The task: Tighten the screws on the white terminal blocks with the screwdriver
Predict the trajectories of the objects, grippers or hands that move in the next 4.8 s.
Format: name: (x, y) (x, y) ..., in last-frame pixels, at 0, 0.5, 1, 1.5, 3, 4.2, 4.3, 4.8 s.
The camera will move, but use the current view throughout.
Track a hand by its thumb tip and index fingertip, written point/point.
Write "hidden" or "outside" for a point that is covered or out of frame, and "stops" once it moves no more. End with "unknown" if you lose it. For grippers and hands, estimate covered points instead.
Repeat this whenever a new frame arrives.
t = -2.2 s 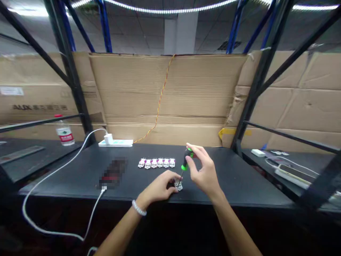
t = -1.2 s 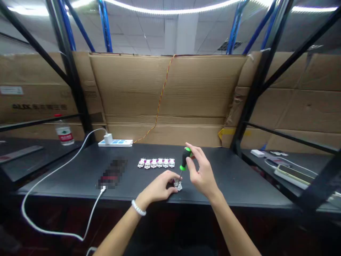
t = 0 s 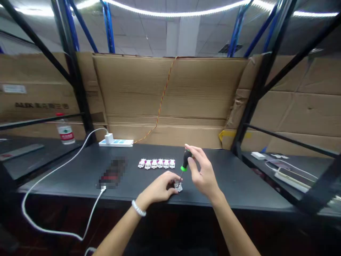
right hand: (190, 158)/(184, 148) (186, 160)/(185, 152) (185, 160)/(189, 153) (182, 162)/(185, 151) (186, 160)/(186, 149) (187, 160)/(184, 147) (184, 161)/(184, 148) (182, 161)/(186, 149)

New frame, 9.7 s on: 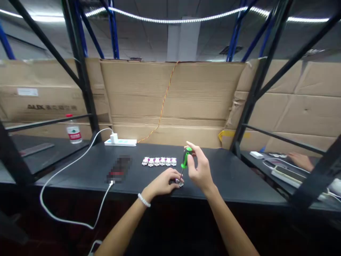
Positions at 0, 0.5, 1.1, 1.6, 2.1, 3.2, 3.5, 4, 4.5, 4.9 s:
green and black screwdriver: (184, 163) (183, 163) (184, 164) (182, 163) (186, 162) (195, 165) (192, 165) stops
right hand: (189, 155)/(185, 145) (183, 157)/(181, 148) (184, 157)/(184, 150) (184, 157)/(183, 149) (187, 157)/(188, 147) (199, 160)/(203, 151) (196, 161)/(199, 152) stops

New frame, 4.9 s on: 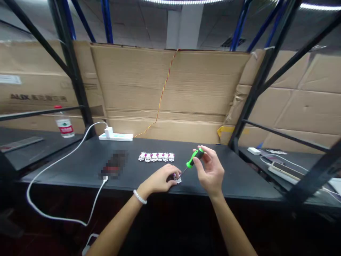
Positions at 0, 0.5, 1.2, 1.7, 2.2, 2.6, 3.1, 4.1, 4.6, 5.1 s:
green and black screwdriver: (191, 162) (191, 162) (190, 163) (184, 162) (183, 160) (181, 159) (167, 157) (190, 155) (188, 158) (186, 159)
right hand: (195, 159)/(199, 148) (195, 159)/(200, 149) (194, 160)/(199, 149) (185, 155)/(186, 147) (186, 152)/(184, 144) (192, 151)/(189, 149) (168, 162)/(165, 159) (192, 148)/(196, 141) (188, 152)/(193, 145) (187, 154)/(195, 143)

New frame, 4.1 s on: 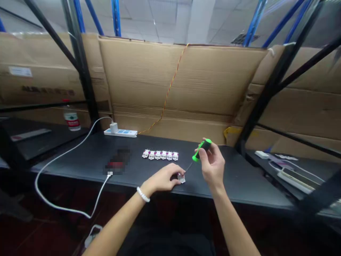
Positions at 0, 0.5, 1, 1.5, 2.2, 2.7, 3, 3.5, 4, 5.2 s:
green and black screwdriver: (197, 156) (194, 159) (192, 159) (191, 159) (190, 160) (189, 159) (189, 159) (190, 159) (192, 160) (189, 159)
right hand: (200, 148)/(203, 141) (195, 152)/(200, 145) (193, 154)/(202, 143) (194, 152)/(193, 143) (192, 151)/(193, 144) (189, 152)/(191, 143) (190, 152)/(192, 142) (191, 152)/(193, 142) (194, 153)/(195, 143) (191, 154)/(191, 141)

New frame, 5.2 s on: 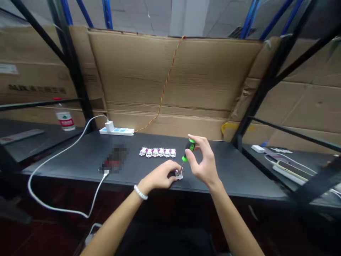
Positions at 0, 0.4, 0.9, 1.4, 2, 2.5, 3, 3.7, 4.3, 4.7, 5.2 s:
green and black screwdriver: (186, 156) (187, 156) (187, 154) (186, 155) (188, 156) (189, 155) (209, 158) (211, 160) stops
left hand: (177, 179)/(182, 174) (176, 179)/(181, 175) (177, 179)/(182, 174) (177, 178)/(182, 174) (177, 179)/(182, 174) (179, 177)/(181, 177) (178, 174)/(180, 178) (176, 174)/(180, 179) (174, 173)/(177, 178) (173, 173)/(178, 179) (178, 174)/(175, 177)
right hand: (188, 150)/(187, 137) (187, 149)/(188, 137) (191, 150)/(188, 135) (187, 150)/(188, 138) (190, 148)/(191, 141) (195, 147)/(195, 133) (216, 153)/(218, 140) (219, 155)/(221, 141) (220, 155)/(222, 142) (219, 156)/(219, 143) (217, 156)/(218, 144)

